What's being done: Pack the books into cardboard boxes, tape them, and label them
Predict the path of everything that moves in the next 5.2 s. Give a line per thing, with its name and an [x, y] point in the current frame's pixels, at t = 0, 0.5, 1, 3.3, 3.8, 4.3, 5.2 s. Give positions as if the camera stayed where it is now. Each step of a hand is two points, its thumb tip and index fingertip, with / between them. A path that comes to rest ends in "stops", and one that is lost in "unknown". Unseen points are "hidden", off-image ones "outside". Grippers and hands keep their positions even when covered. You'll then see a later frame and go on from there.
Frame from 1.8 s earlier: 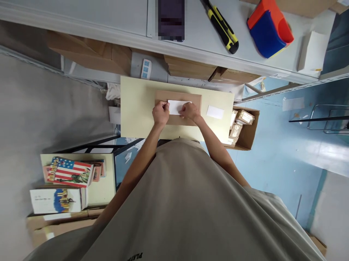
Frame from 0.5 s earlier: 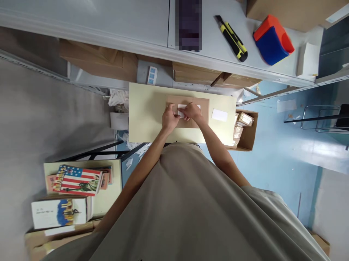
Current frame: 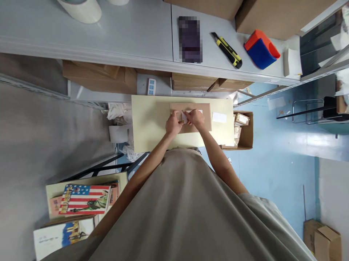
small taped cardboard box: [191, 117] [191, 117] [190, 116] [235, 162] [251, 159] [262, 139] [254, 133]
white shipping label: [193, 116] [193, 116] [192, 112] [230, 153] [246, 151] [253, 136] [246, 133]
left hand: [182, 123]/[180, 113] [165, 131]/[166, 129] [171, 135]/[171, 131] [225, 174]/[221, 173] [242, 168]/[239, 167] [264, 148]/[261, 148] [254, 141]/[252, 143]
right hand: [180, 113]/[188, 120] [215, 125]/[215, 127] [204, 131]/[205, 133] [256, 165]/[246, 157] [268, 159]/[259, 155] [267, 133]/[264, 127] [256, 127]/[253, 122]

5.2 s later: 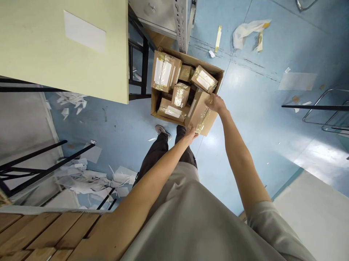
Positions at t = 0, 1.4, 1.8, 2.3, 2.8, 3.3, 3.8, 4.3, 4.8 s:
small taped cardboard box: [201, 112] [196, 111] [193, 112] [193, 112] hidden hidden hidden hidden hidden
left hand: [195, 124]/[194, 125] [180, 124]/[179, 121] [116, 131]/[118, 121] outside outside outside outside outside outside
right hand: [206, 102]/[209, 94] [198, 118]/[200, 112] [158, 117]/[160, 108] outside outside outside outside outside outside

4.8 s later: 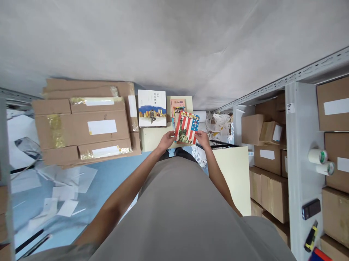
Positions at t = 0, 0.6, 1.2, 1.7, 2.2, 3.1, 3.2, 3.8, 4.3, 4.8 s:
white book with blue skyline cover: [152, 108] [152, 108] [152, 108] [153, 109] [145, 113] [102, 128] [103, 128] [100, 130] [100, 131] [108, 134]
left hand: [178, 137]/[176, 132] [179, 138]/[178, 135] [147, 124]/[141, 118] unknown
right hand: [194, 134]/[194, 134] [195, 133]/[194, 132] [172, 125]/[172, 120] [162, 124]/[166, 122] unknown

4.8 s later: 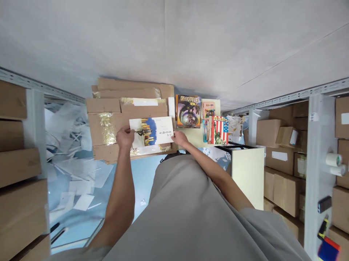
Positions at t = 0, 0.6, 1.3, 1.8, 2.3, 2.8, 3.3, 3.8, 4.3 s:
white book with blue skyline cover: [151, 131] [212, 123] [220, 130] stops
dark book with fantasy cover: [189, 112] [189, 112] [189, 112] [189, 110] [188, 111] [175, 117] [149, 128] [147, 127] [146, 128]
left hand: [133, 130]/[131, 128] [194, 121]/[191, 120] [206, 126]/[202, 125] [183, 123]/[179, 119] [188, 120]/[182, 116] [163, 123]/[162, 122] [131, 119]/[127, 113] [128, 124]/[125, 120] [132, 122]/[128, 119]
right hand: [173, 137]/[171, 137] [229, 127]/[227, 126] [231, 133]/[230, 133] [190, 126]/[190, 117] [190, 127]/[195, 122] [184, 117]/[185, 116] [161, 138]/[164, 141] [163, 137]/[166, 139] [160, 136]/[168, 140]

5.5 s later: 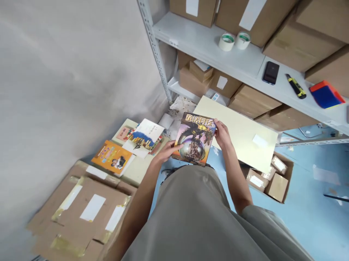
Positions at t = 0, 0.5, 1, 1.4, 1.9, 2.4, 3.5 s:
dark book with fantasy cover: [194, 138] [227, 119] [239, 118] [244, 115] [236, 111] [235, 111] [242, 115]
left hand: [185, 147]/[183, 146] [226, 126]/[219, 130] [239, 130]/[234, 119] [238, 114]/[232, 117] [239, 117]/[235, 117] [230, 113]/[219, 106] [232, 111]/[225, 108]
right hand: [215, 119]/[214, 125] [237, 122]/[230, 122] [246, 120]/[241, 120] [255, 119]/[247, 119] [241, 115]/[234, 112] [250, 109]/[241, 109] [258, 116]/[252, 105]

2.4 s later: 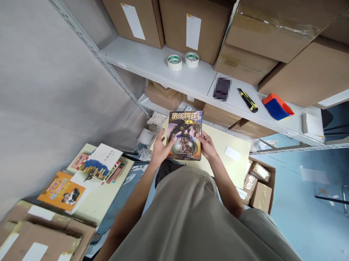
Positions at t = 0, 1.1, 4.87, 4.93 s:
dark book with fantasy cover: [185, 135] [180, 145] [173, 134] [174, 132]
left hand: [178, 138]/[172, 129] [163, 144]/[162, 138] [167, 134]/[167, 131] [166, 133]/[168, 129]
right hand: [195, 134]/[193, 131] [196, 145]/[193, 131] [179, 137]/[181, 137] [180, 136]/[182, 135]

